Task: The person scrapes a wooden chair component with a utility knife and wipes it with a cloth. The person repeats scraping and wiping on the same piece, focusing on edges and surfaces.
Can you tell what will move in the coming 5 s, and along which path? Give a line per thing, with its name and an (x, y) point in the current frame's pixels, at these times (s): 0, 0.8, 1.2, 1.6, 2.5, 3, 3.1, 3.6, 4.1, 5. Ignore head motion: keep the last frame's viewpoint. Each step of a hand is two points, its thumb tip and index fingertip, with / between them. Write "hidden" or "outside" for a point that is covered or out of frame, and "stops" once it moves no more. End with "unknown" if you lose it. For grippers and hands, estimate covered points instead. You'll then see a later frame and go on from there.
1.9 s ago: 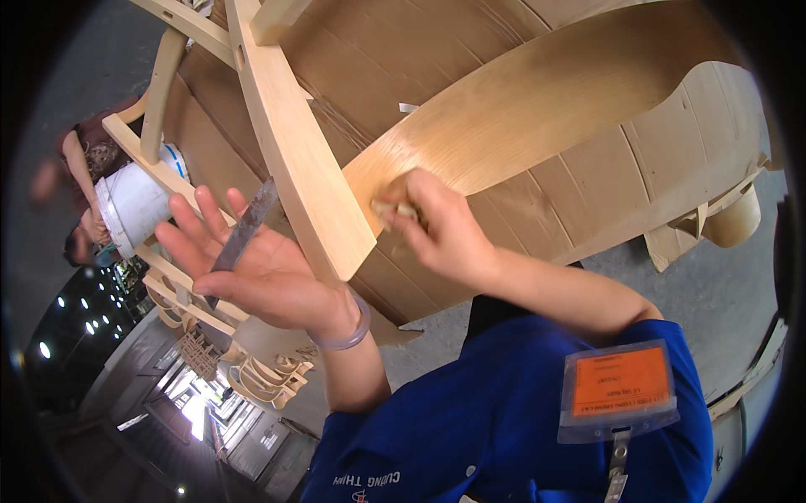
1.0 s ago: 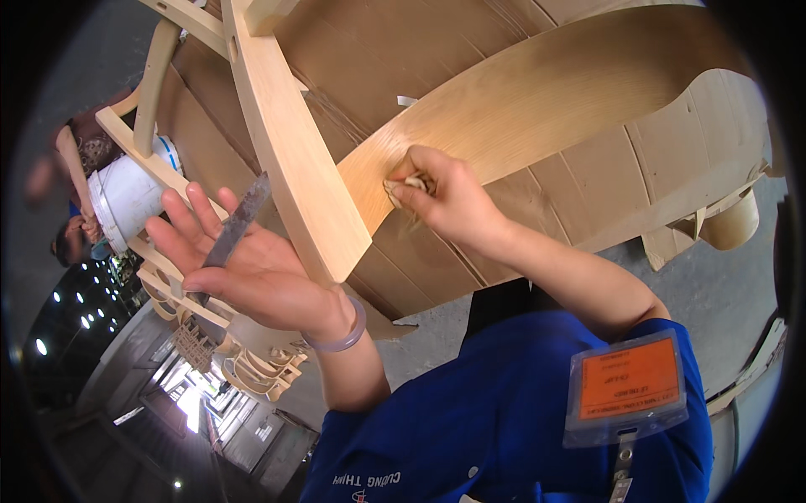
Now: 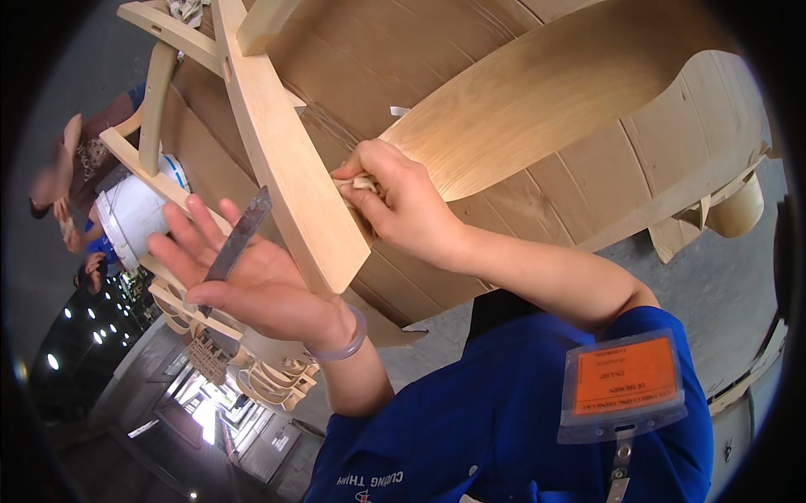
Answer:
flat metal knife blade: (236, 243) (244, 245) (243, 245) (238, 249) (239, 250) (244, 256) (247, 251) (245, 247) (245, 246) (356, 370)
crumpled beige cloth: (360, 186) (416, 103) (424, 110) (426, 130) (465, 138) (503, 101) (495, 101) (391, 244) (457, 85) (472, 252)
left hand: (179, 312)/(156, 237) (191, 310)/(161, 221) (190, 315)/(160, 229) (187, 321)/(160, 231) (196, 314)/(165, 228) (204, 325)/(172, 232) (204, 323)/(173, 229) (200, 307)/(170, 217) (196, 308)/(169, 223) (279, 362)/(286, 281)
right hand: (352, 187)/(348, 178) (425, 120)/(416, 112) (435, 129)/(423, 124) (435, 144)/(427, 130) (460, 95)/(443, 89) (493, 94)/(488, 52) (477, 98)/(479, 52) (356, 215)/(335, 164) (454, 116)/(442, 74) (478, 226)/(457, 193)

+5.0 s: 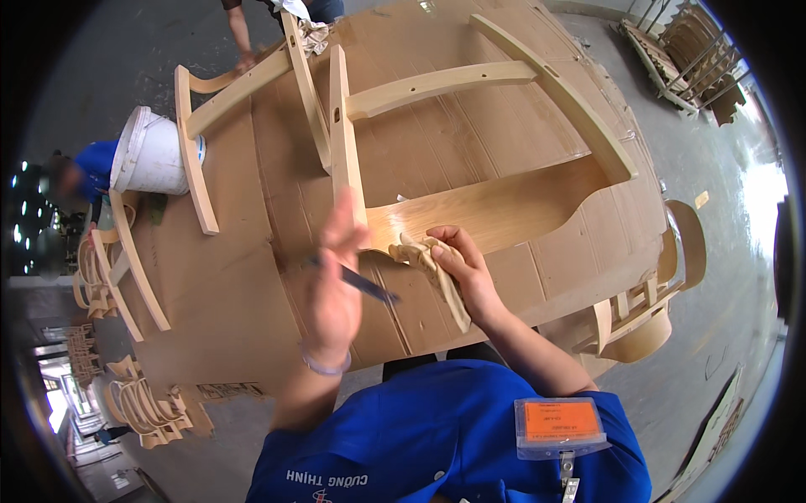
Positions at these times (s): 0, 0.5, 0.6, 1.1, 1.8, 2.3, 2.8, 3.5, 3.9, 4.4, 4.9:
flat metal knife blade: (359, 282) (403, 302) (412, 305) (424, 300) (438, 294) (428, 302) (432, 296) (422, 227) (416, 223) (418, 219) (394, 224)
crumpled beige cloth: (428, 267) (405, 277) (408, 272) (399, 273) (410, 298) (408, 298) (412, 299) (296, 292) hidden hidden hidden
left hand: (319, 251)/(355, 211) (382, 284)/(406, 255) (398, 288)/(417, 258) (415, 288)/(411, 250) (417, 296)/(384, 251) (416, 296)/(414, 289) (411, 287)/(412, 284) (291, 273)/(306, 263) (308, 267)/(323, 263) stops
right hand: (437, 248)/(429, 234) (423, 307)/(430, 293) (423, 311)/(431, 300) (410, 305)/(416, 286) (433, 278)/(432, 279) (425, 307)/(430, 301) (435, 297)/(440, 297) (425, 236)/(428, 229) (420, 229)/(423, 224) (423, 227)/(423, 222) (404, 230)/(404, 225)

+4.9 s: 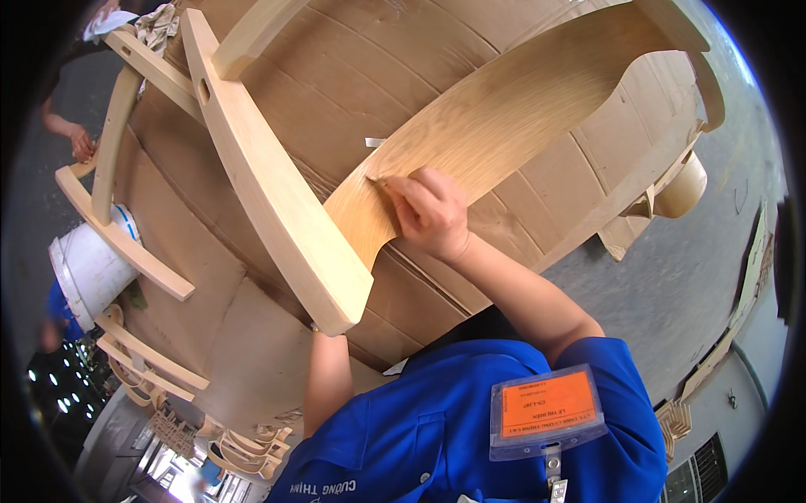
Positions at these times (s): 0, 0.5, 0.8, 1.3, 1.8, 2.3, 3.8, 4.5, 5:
flat metal knife blade: (379, 184) (379, 180) (372, 194) (402, 150) (426, 204) (450, 261) (372, 181) (407, 153) (432, 135)
crumpled beige cloth: hidden hidden hidden hidden (405, 286) (378, 288) hidden (400, 274) (351, 293)
left hand: (308, 262)/(323, 250) (311, 259)/(326, 247) (312, 256)/(328, 244) (315, 256)/(332, 244) (360, 273)/(392, 258) (329, 266)/(352, 250) (308, 274)/(321, 258) (353, 272)/(380, 249) (300, 272)/(326, 269)
right hand: (397, 183)/(394, 179) (393, 189)/(389, 184) (381, 199)/(383, 195) (406, 156)/(408, 155) (427, 299)/(412, 285) (451, 259)/(444, 255) (391, 188)/(385, 183) (429, 289)/(424, 284) (443, 142)/(441, 137)

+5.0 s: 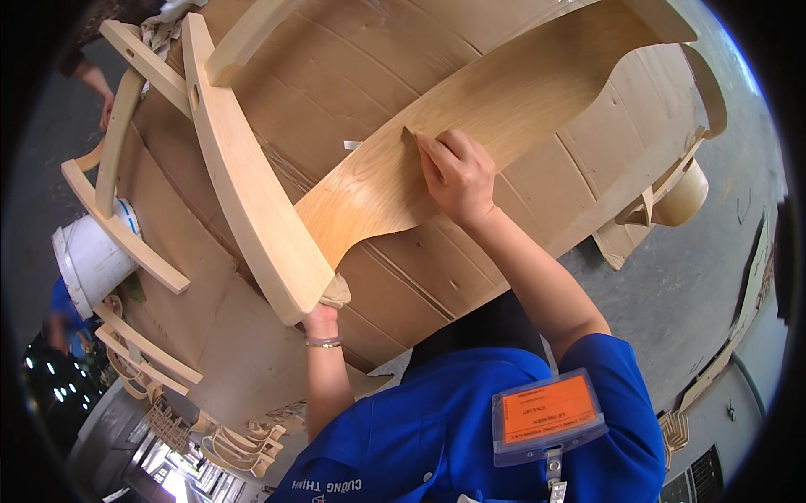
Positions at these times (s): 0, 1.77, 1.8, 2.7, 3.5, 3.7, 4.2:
flat metal knife blade: (412, 137) (397, 179) (413, 172) (591, 177) (595, 195) stops
crumpled beige cloth: (335, 292) (341, 319) (341, 322) (358, 153) (401, 105) (459, 79) (484, 78)
left hand: (286, 270)/(311, 267) (297, 289)/(313, 282) (301, 290)/(317, 284) (390, 159)/(384, 147) (434, 118)/(435, 92) (492, 93)/(496, 74) (521, 88)/(525, 72)
right hand: (423, 144)/(420, 139) (414, 184)/(409, 177) (426, 179)/(423, 174) (591, 179)/(591, 176) (597, 193)/(596, 192) stops

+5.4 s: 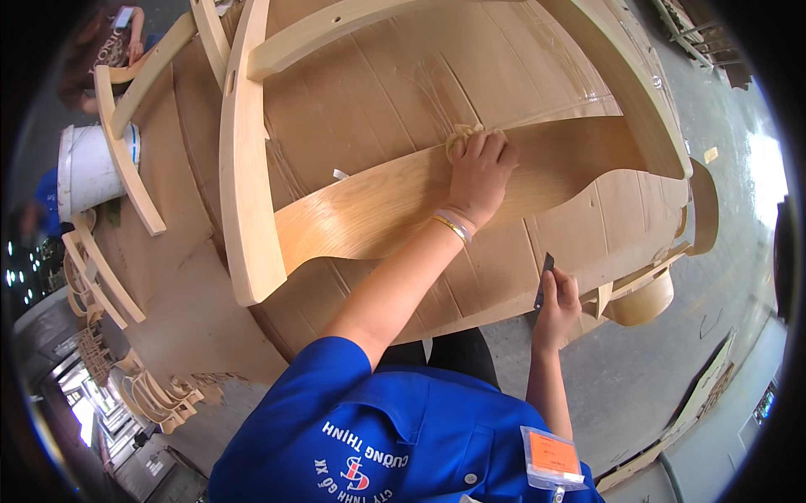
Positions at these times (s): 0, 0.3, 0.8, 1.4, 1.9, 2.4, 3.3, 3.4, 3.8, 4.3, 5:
flat metal knife blade: (544, 279) (544, 268) (422, 186) (392, 179) (379, 184) (389, 179) (336, 201) (319, 213) (307, 224) (315, 214) (303, 222)
crumpled beige cloth: (469, 140) (344, 195) (291, 304) (294, 304) (291, 303) hidden hidden hidden hidden hidden hidden
left hand: (487, 164)/(498, 150) (381, 203)/(381, 193) (282, 285)/(290, 277) (258, 281)/(276, 271) (254, 278)/(272, 269) (254, 276)/(270, 268) unknown
right hand: (549, 273)/(548, 271) (547, 262)/(547, 260) (426, 189)/(425, 181) (398, 189)/(396, 186) (395, 193)/(391, 188) (385, 198)/(384, 193) (346, 216)/(343, 210) (331, 223)/(329, 218) (317, 231)/(314, 225) (321, 227)/(319, 223) (312, 234)/(311, 231)

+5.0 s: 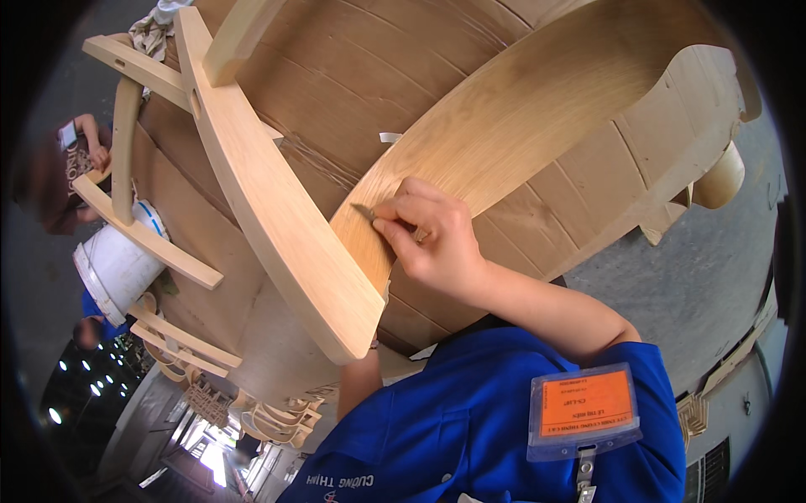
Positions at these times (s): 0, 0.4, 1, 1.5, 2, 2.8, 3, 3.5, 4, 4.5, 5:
flat metal knife blade: (368, 214) (379, 245) (553, 201) (602, 208) (596, 205) (657, 185) (673, 187) (667, 190) (368, 204) (363, 225) (358, 222)
crumpled beige cloth: hidden hidden (409, 178) (377, 201) (365, 197) (347, 206) (369, 198) (371, 118) (187, 237) (216, 290) hidden
right hand: (385, 224)/(381, 221) (378, 238)/(377, 239) (551, 183)/(541, 184) (605, 192)/(596, 190) (599, 188)/(588, 185) (664, 172)/(656, 163) (682, 179)/(675, 169) (677, 178)/(670, 166) (380, 208)/(375, 202) (376, 230)/(373, 228) (369, 233)/(364, 227)

